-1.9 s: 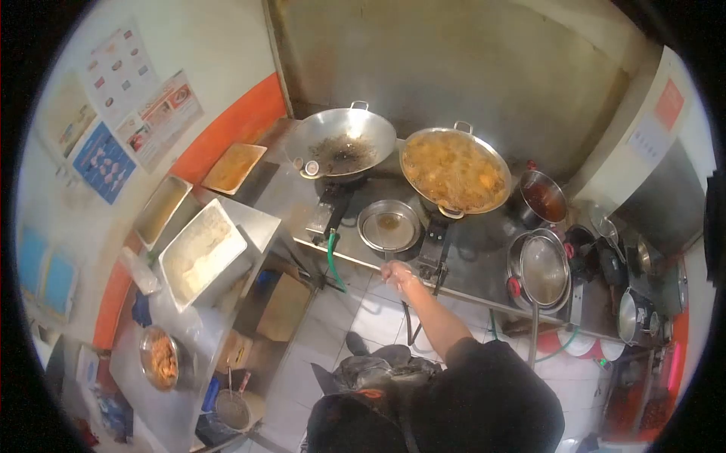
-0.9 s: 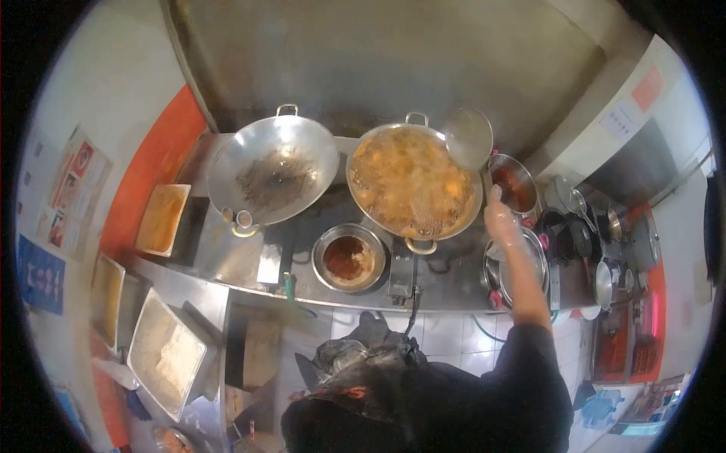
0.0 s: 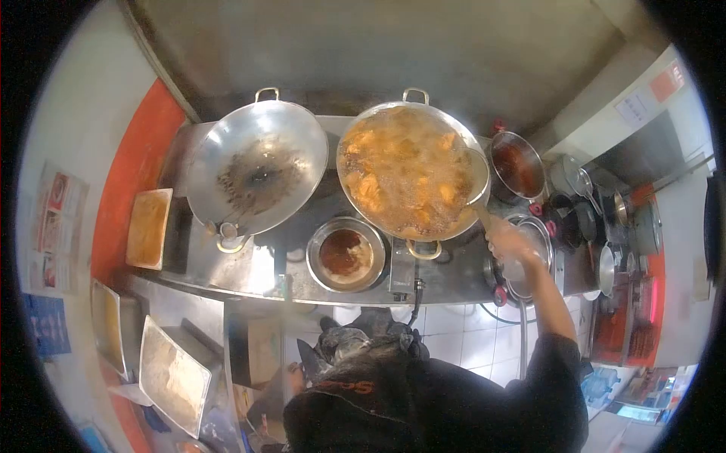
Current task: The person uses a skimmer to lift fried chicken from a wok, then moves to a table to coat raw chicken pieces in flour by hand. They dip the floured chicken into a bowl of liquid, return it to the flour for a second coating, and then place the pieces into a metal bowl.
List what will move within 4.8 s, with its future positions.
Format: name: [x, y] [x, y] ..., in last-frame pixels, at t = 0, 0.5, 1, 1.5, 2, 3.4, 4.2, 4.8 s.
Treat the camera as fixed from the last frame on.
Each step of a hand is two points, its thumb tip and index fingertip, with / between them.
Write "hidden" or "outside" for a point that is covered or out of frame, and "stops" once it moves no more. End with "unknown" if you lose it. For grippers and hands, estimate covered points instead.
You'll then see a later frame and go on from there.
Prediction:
long-handled mesh skimmer: [472, 181] [446, 192] [423, 187] [459, 175] [465, 180] [474, 130] [398, 135] [434, 125]
fried chicken pieces: [408, 172] [408, 172] [413, 182] [454, 163] [462, 169] [412, 176] stops
right hand: [488, 234]/[483, 230] [457, 242]/[453, 231] [441, 228]/[439, 229] [468, 241]/[465, 242] [472, 261]/[471, 260] [496, 220]/[498, 222] [454, 225]/[455, 220] [472, 209]/[472, 206]

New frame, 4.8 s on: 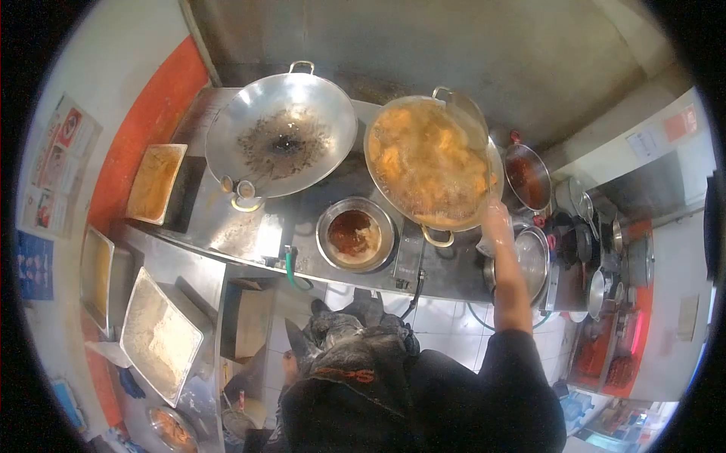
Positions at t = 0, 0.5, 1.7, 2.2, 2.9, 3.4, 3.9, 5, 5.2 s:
long-handled mesh skimmer: [466, 121] [444, 101] [435, 126] [500, 161] [499, 142] [491, 164] [487, 171] [478, 191] [476, 191]
left hand: [296, 346]/[293, 345] [297, 340]/[294, 339] [288, 335]/[289, 335] [293, 338]/[293, 340] [295, 344]/[294, 341] [306, 343]/[304, 341] [309, 348]/[306, 346] stops
right hand: [489, 205]/[488, 203] [461, 197]/[464, 197] [472, 236]/[476, 222] [514, 220]/[517, 200] [528, 202]/[530, 183] [527, 200]/[525, 205] [532, 202]/[528, 202] [503, 212]/[496, 204] [496, 209]/[491, 210]

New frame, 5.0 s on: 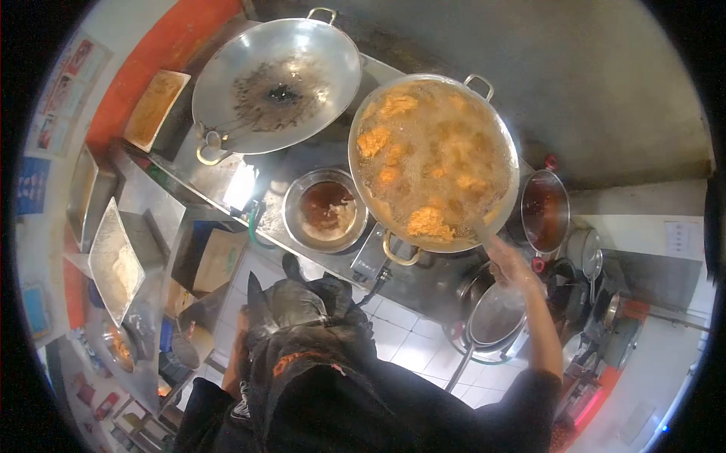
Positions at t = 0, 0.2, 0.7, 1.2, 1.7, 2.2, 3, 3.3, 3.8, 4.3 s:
long-handled mesh skimmer: [471, 213] [469, 211] [453, 203] [448, 190] [454, 177] [472, 180] [487, 181] [491, 188] [514, 181] [522, 156]
fried chicken pieces: [431, 163] [431, 163] [431, 163] [436, 159] [451, 162] [475, 175] [475, 174] [479, 184] [405, 152] [405, 152]
right hand: [488, 251]/[486, 236] [483, 242]/[478, 240] [472, 244]/[469, 250] [465, 239]/[463, 247] [474, 254]/[472, 265] [492, 274]/[490, 284] [505, 275]/[499, 286] [501, 279]/[496, 288] [518, 276]/[520, 279] [518, 282]/[522, 279]

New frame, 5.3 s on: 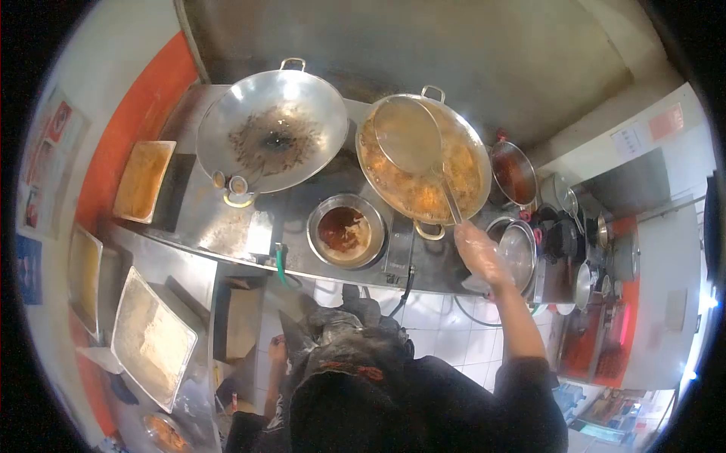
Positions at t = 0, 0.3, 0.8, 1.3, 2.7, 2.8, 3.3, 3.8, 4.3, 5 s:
long-handled mesh skimmer: [410, 137] [452, 151] [446, 181] [514, 274] hidden hidden hidden hidden hidden hidden
round steel mixing bowl: [167, 433] [167, 433] [167, 433] [167, 433] [167, 433] [167, 433] [167, 433] [162, 440] [114, 408] [87, 374]
raw marinated chicken pieces: [167, 434] [167, 434] [167, 434] [167, 434] [167, 434] [167, 434] [167, 434] [163, 434] [158, 409] [152, 361]
left hand: [282, 336]/[283, 335] [278, 342]/[280, 342] [273, 347]/[275, 348] [297, 382]/[294, 380] [147, 400]/[145, 391] [147, 399]/[144, 392] [154, 410]/[156, 410] [184, 451]/outside [123, 424]/[110, 424] [103, 403]/[85, 402]
right hand: [465, 228]/[465, 230] [486, 253]/[486, 254] [469, 283]/[469, 282] [493, 310]/[495, 301] [162, 374]/[166, 349] [146, 370]/[149, 348] [154, 378]/[150, 369] [129, 354]/[127, 347] [114, 339]/[114, 325] [124, 337]/[121, 324]

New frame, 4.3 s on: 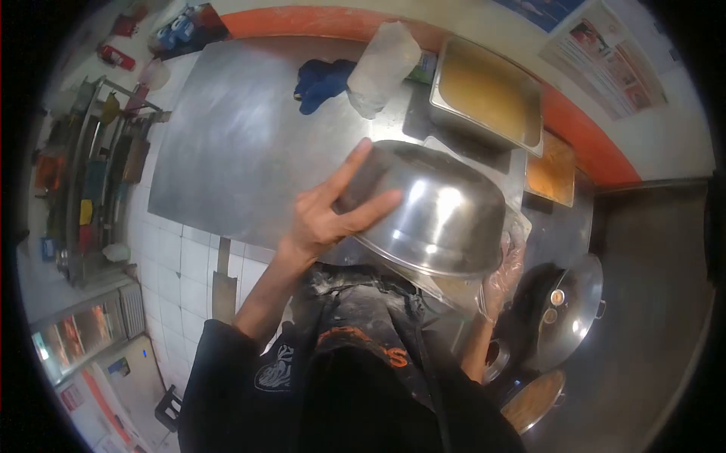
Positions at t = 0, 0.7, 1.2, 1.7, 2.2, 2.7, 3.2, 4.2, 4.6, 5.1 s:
round steel mixing bowl: [422, 210] [495, 179] [508, 170] [481, 152] [273, 163] [279, 178] stops
raw marinated chicken pieces: [325, 183] [427, 225] stops
left hand: [372, 200]/[392, 189] [427, 175]/[463, 152] [427, 186]/[454, 134] [386, 164]/[408, 114] [243, 201]/[236, 190] [304, 259]/[304, 258] [338, 288]/[339, 281] [326, 276]/[320, 277] [284, 241]/[288, 228] [347, 209]/[344, 199]
right hand: [507, 238]/[509, 224] [512, 265]/[521, 258] [471, 194]/[483, 172] [464, 216]/[468, 205] [428, 205]/[432, 204] [441, 217]/[451, 203] [426, 225]/[433, 206] [429, 229]/[436, 209] [433, 234]/[441, 216] [425, 233]/[425, 221]

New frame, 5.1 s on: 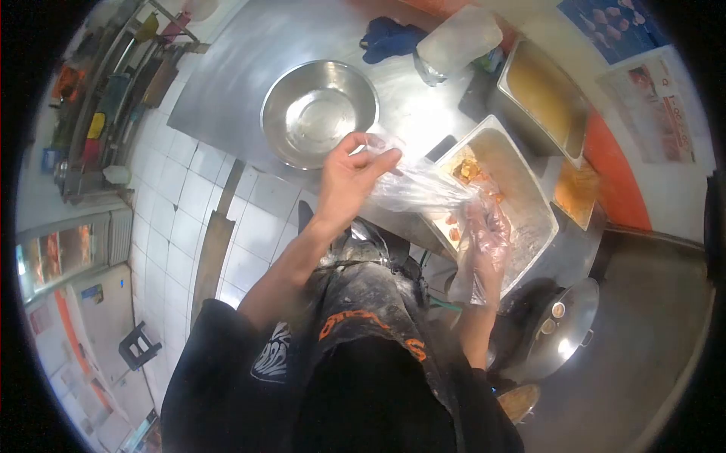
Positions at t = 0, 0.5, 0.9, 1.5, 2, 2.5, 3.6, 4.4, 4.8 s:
raw marinated chicken pieces: [471, 181] [471, 181] [471, 181] [471, 181] [471, 181] [471, 181] [471, 181] [471, 181] [481, 199]
left hand: [396, 155]/[392, 145] [410, 179]/[412, 166] [392, 173]/[390, 157] [360, 118]/[414, 121] [344, 88]/[393, 59] [353, 78]/[405, 58] [348, 73]/[416, 62] [434, 80]/[466, 92] [517, 177]/[488, 161]
right hand: [469, 205]/[470, 193] [500, 203]/[522, 189] [464, 198]/[467, 199] [395, 206]/[401, 189] [375, 201]/[382, 191] [454, 161]/[454, 157] [400, 168]/[408, 160] [421, 220]/[430, 194] [493, 189]/[494, 196]

